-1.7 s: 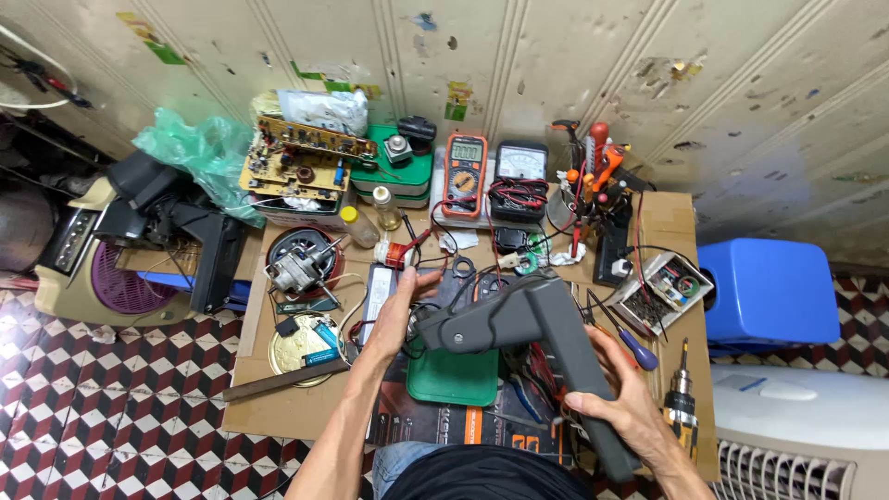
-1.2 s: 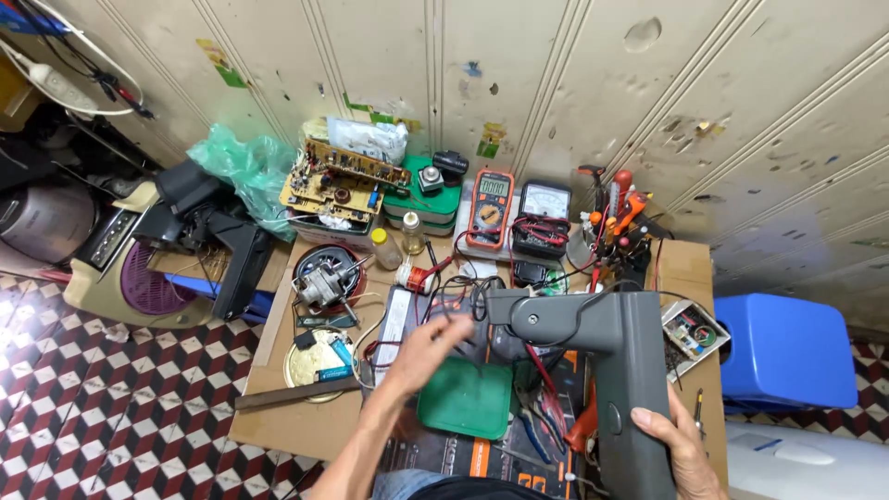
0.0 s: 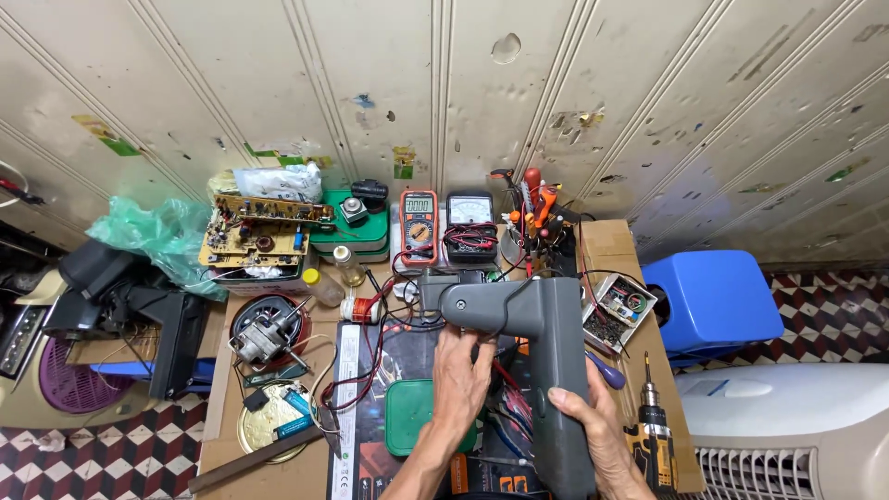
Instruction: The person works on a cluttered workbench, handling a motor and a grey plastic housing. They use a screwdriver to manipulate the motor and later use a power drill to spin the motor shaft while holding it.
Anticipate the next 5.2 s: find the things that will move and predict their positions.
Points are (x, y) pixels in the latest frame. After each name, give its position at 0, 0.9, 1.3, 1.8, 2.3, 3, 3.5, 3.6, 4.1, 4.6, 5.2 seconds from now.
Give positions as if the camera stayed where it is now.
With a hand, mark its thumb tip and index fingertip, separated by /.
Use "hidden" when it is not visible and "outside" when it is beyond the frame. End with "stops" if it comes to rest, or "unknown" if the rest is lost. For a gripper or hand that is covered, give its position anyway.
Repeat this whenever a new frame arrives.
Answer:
grey L-shaped plastic housing: (553, 333) (538, 374) (493, 376) (493, 353) (491, 369) (478, 377) (488, 373) (487, 371) (474, 372) (483, 382) (514, 378)
metal electric fan motor: (260, 337) (260, 337) (260, 337) (260, 337) (260, 337) (260, 337) (260, 337) (260, 337) (262, 338) (276, 346) (258, 336)
left hand: (491, 337)/(482, 322) (380, 301)/(356, 261) (454, 358)/(409, 311) (415, 347)/(417, 334) (392, 365)/(381, 345) (396, 415)/(386, 389) (358, 440)/(350, 422) (331, 442)/(327, 428) (266, 347)/(226, 322) (278, 368)/(253, 323) (262, 349)/(234, 312)
right hand: (557, 390)/(560, 351) (584, 391)/(531, 386) (531, 370)/(481, 393) (531, 388)/(511, 371) (499, 430)/(496, 383) (490, 432)/(487, 384) (495, 406)/(504, 358) (490, 399)/(505, 353) (484, 379)/(505, 355) (439, 374)/(440, 389) (488, 357)/(508, 371)

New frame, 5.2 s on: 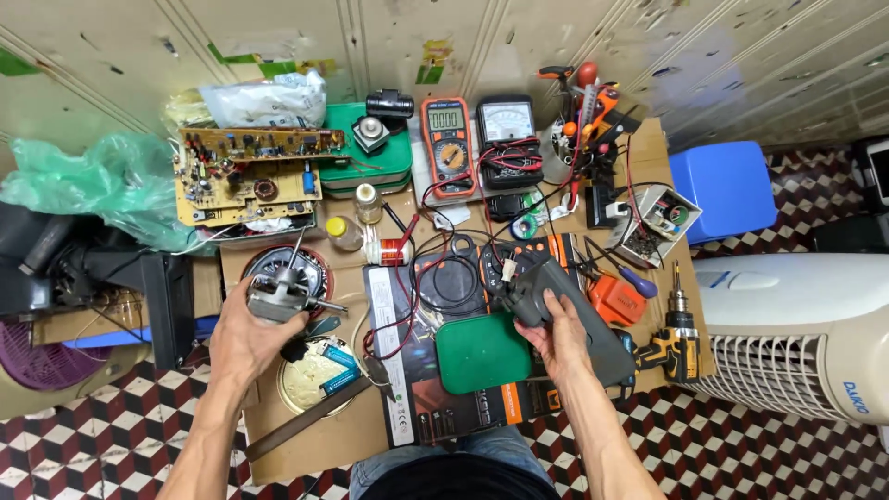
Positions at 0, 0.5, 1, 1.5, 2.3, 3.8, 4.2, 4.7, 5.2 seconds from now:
grey L-shaped plastic housing: (572, 308) (596, 327) (580, 314) (557, 380) (533, 388) (589, 392) (614, 396) (606, 395) (599, 378)
metal electric fan motor: (279, 296) (315, 344) (381, 320) (390, 324) (386, 340) (377, 350) (383, 362) (386, 363) (390, 357)
left hand: (304, 319)/(252, 278) (355, 358)/(282, 333) (423, 337)/(349, 319) (440, 341)/(362, 318) (434, 365)/(332, 332) (418, 383)/(350, 342) (410, 389)/(380, 347) (410, 389)/(402, 358) (414, 374)/(385, 352)
right hand: (548, 293)/(558, 299) (534, 293)/(567, 267) (577, 283)/(581, 245) (547, 321)/(533, 289) (526, 327)/(502, 298) (474, 386)/(472, 314) (461, 402)/(465, 337) (458, 404)/(443, 339) (463, 372)/(471, 307)

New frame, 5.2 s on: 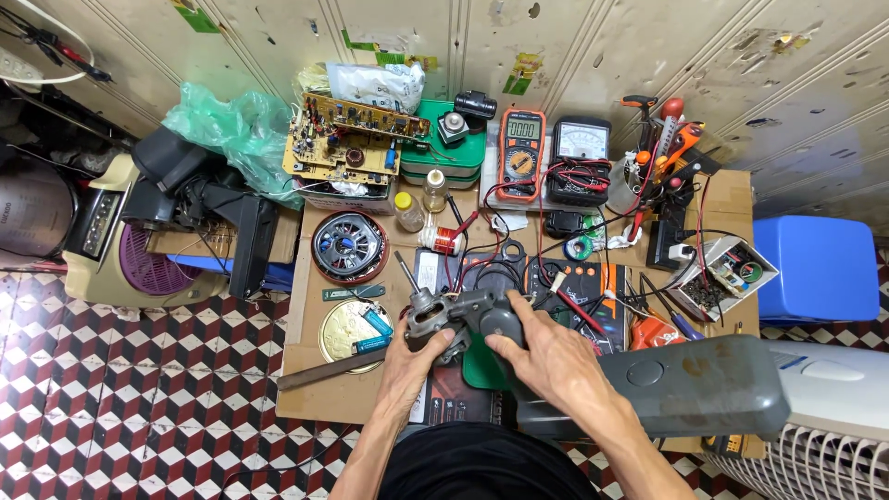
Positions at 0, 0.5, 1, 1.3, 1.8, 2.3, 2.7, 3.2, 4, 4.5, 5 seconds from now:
grey L-shaped plastic housing: (625, 385) (562, 412) (555, 409) (547, 401) (544, 402) (541, 406) (550, 410) (560, 408) (556, 412) stops
metal electric fan motor: (429, 321) (424, 313) (432, 308) (443, 285) (450, 277) (445, 280) (456, 308) (443, 310) (446, 300) (451, 305) (450, 307)
left hand: (448, 335)/(426, 314) (456, 327)/(398, 309) (463, 323)/(406, 298) (460, 298)/(416, 269) (472, 283)/(428, 256) (463, 284)/(423, 263) (478, 320)/(435, 282) (464, 320)/(435, 287) (472, 314)/(433, 280) (472, 316)/(438, 286) (473, 323)/(439, 284)
right hand: (493, 341)/(516, 288) (492, 333)/(518, 302) (501, 331)/(513, 308) (513, 318)/(506, 306) (513, 320)/(516, 302) (508, 326)/(515, 307) (514, 343)/(525, 317) (530, 343)/(536, 316) (518, 348)/(527, 317) (513, 346)/(525, 319) (510, 344)/(525, 319)

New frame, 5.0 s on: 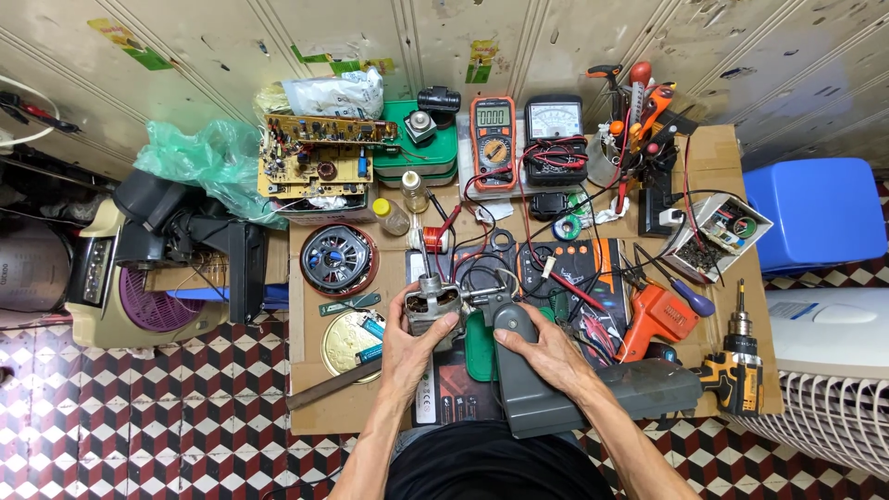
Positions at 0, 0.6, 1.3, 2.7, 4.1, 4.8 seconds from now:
right hand: (498, 335)/(512, 306) (498, 336)/(510, 309) (497, 335)/(513, 308) (498, 333)/(509, 310) (527, 321)/(527, 306) (538, 324)/(525, 301)

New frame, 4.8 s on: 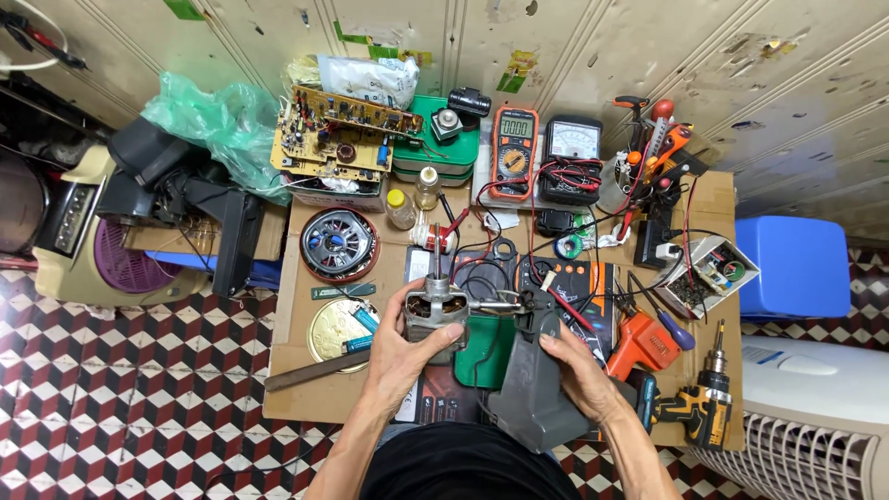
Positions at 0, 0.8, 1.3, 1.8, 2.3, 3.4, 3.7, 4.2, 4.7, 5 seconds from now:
grey L-shaped plastic housing: (545, 396) (549, 400) (552, 391) (555, 398) (552, 400) (548, 408) (550, 413) (551, 413) (535, 414) (533, 407)
metal electric fan motor: (436, 314) (443, 313) (440, 318) (444, 323) (450, 324) (460, 324) (461, 323) (461, 322) stops
left hand: (458, 332)/(425, 282) (465, 336)/(428, 282) (464, 341)/(425, 284) (472, 347)/(429, 286) (478, 349)/(438, 291) (489, 347)/(447, 284) (488, 345)/(446, 282) (488, 340)/(445, 280) (479, 321)/(436, 300) (484, 322)/(445, 298)
right hand: (544, 339)/(530, 315) (560, 346)/(535, 323) (550, 345)/(540, 315) (543, 358)/(548, 318) (530, 361)/(547, 316) (528, 358)/(547, 313) (533, 359)/(550, 314) (532, 358)/(547, 314) (511, 350)/(523, 329) (514, 346)/(535, 326)

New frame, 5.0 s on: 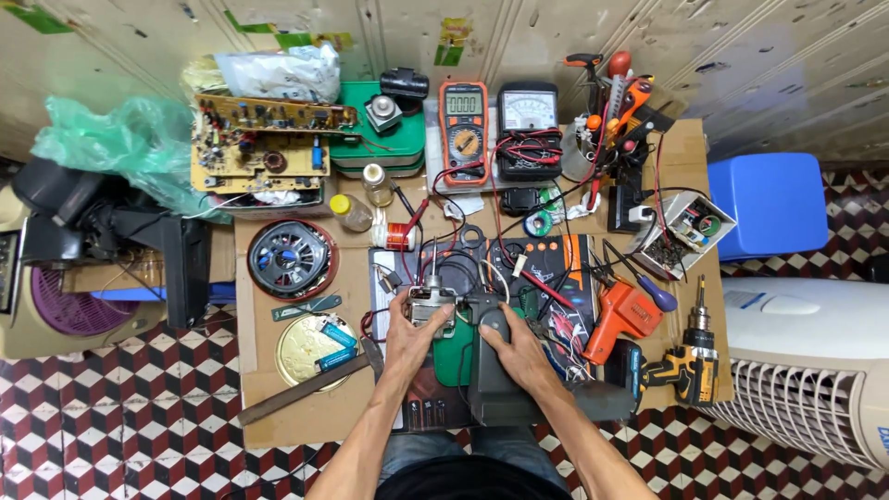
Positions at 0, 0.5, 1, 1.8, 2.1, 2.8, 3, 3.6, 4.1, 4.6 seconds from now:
purple-handled screwdriver: (649, 287) (649, 287) (661, 287) (680, 296) (575, 301) (567, 296) (562, 301) (567, 298) (547, 291) (538, 289)
left hand: (449, 312)/(408, 292) (455, 307)/(413, 288) (468, 310)/(407, 281) (498, 350)/(431, 293) stops
right hand: (485, 330)/(505, 304) (510, 338)/(517, 313) (677, 302)/(676, 302) (676, 303)/(676, 292) (577, 303)/(575, 292) (570, 298)/(570, 289) (566, 304)/(566, 296) (571, 299)/(571, 289) (559, 301)/(552, 277) (541, 304)/(533, 262)

